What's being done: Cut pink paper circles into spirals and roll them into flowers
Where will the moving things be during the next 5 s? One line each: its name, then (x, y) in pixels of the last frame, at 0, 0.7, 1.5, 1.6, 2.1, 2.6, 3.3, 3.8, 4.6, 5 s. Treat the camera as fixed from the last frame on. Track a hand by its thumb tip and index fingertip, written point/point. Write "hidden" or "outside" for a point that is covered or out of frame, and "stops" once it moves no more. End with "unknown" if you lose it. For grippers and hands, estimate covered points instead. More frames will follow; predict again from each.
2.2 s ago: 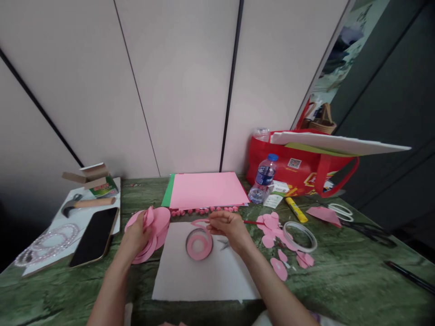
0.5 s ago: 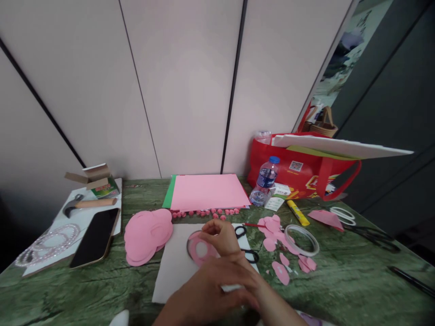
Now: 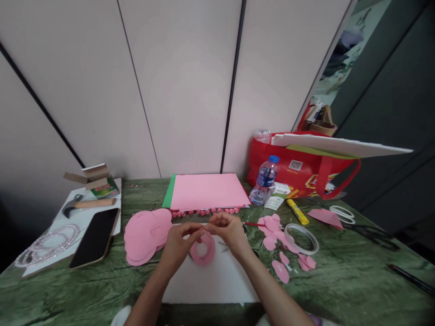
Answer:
pink paper spiral: (203, 245) (202, 250) (205, 254) (205, 254) (201, 246) stops
left hand: (204, 231)/(206, 230) (206, 231)/(211, 235) (210, 242)/(217, 248) (210, 240)/(216, 247) (200, 227)/(204, 223) (200, 228)/(199, 212) (201, 230)/(200, 211) (199, 225)/(201, 225) (202, 225)/(203, 223) (204, 226)/(206, 227)
right hand: (205, 228)/(211, 223) (205, 233)/(211, 225) (202, 244)/(202, 231) (202, 247)/(201, 232) (203, 228)/(203, 226) (202, 229)/(197, 225) (204, 228)/(204, 225) (211, 222)/(211, 219) (214, 220)/(216, 217) (213, 224)/(216, 222)

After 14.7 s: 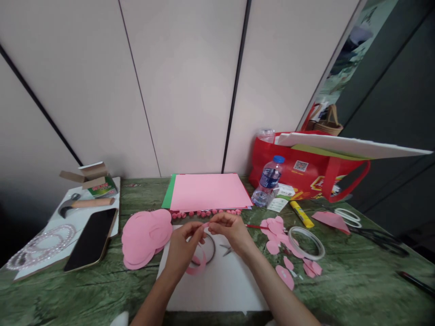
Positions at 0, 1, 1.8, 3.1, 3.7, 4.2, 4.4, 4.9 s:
pink paper spiral: (200, 254) (209, 239) (211, 240) (208, 232) (211, 242) (207, 238) (207, 238) (204, 235)
left hand: (205, 228)/(206, 230) (205, 228)/(207, 229) (207, 229)/(209, 231) (211, 237)/(210, 228) (208, 230)/(210, 237) (203, 225)/(205, 233) stops

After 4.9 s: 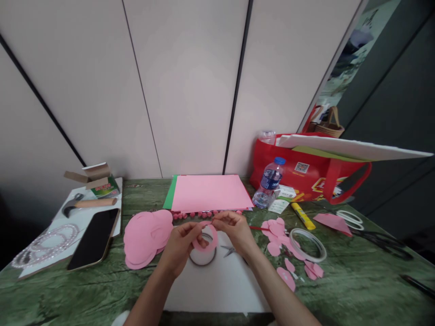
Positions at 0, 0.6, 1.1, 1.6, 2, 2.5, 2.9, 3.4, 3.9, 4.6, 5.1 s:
left hand: (204, 225)/(204, 235) (207, 230)/(207, 236) (205, 230)/(207, 232) (210, 234)/(212, 230) (208, 233)/(212, 228) (208, 233)/(211, 231) stops

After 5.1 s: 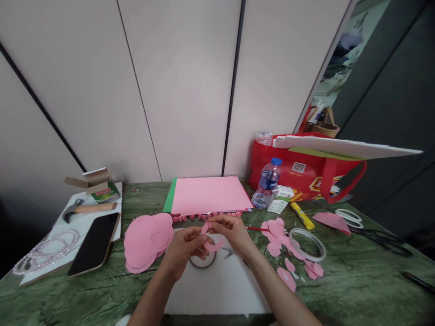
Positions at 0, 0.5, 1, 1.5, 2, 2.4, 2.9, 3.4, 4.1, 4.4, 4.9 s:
pink paper spiral: (210, 236) (210, 241) (208, 238) (206, 243) (207, 243) (200, 236) (205, 231) (204, 230) (203, 234) (204, 235) (195, 239)
left hand: (208, 235)/(212, 233) (208, 237)/(211, 233) (207, 235)/(209, 231) (208, 234)/(213, 239) (207, 237)/(208, 234) (197, 227)/(198, 223) (202, 231)/(201, 224) (209, 238)/(204, 220) (206, 238)/(203, 235) (209, 238)/(206, 237) (198, 226)/(198, 226)
right hand: (212, 224)/(209, 222) (210, 229)/(213, 226) (210, 231)/(209, 224) (205, 242)/(211, 231) (202, 247)/(210, 235) (200, 242)/(201, 243) (210, 228)/(210, 230) (207, 230)/(209, 227) (205, 235)/(201, 236) (205, 234)/(204, 233) (196, 240)/(192, 238)

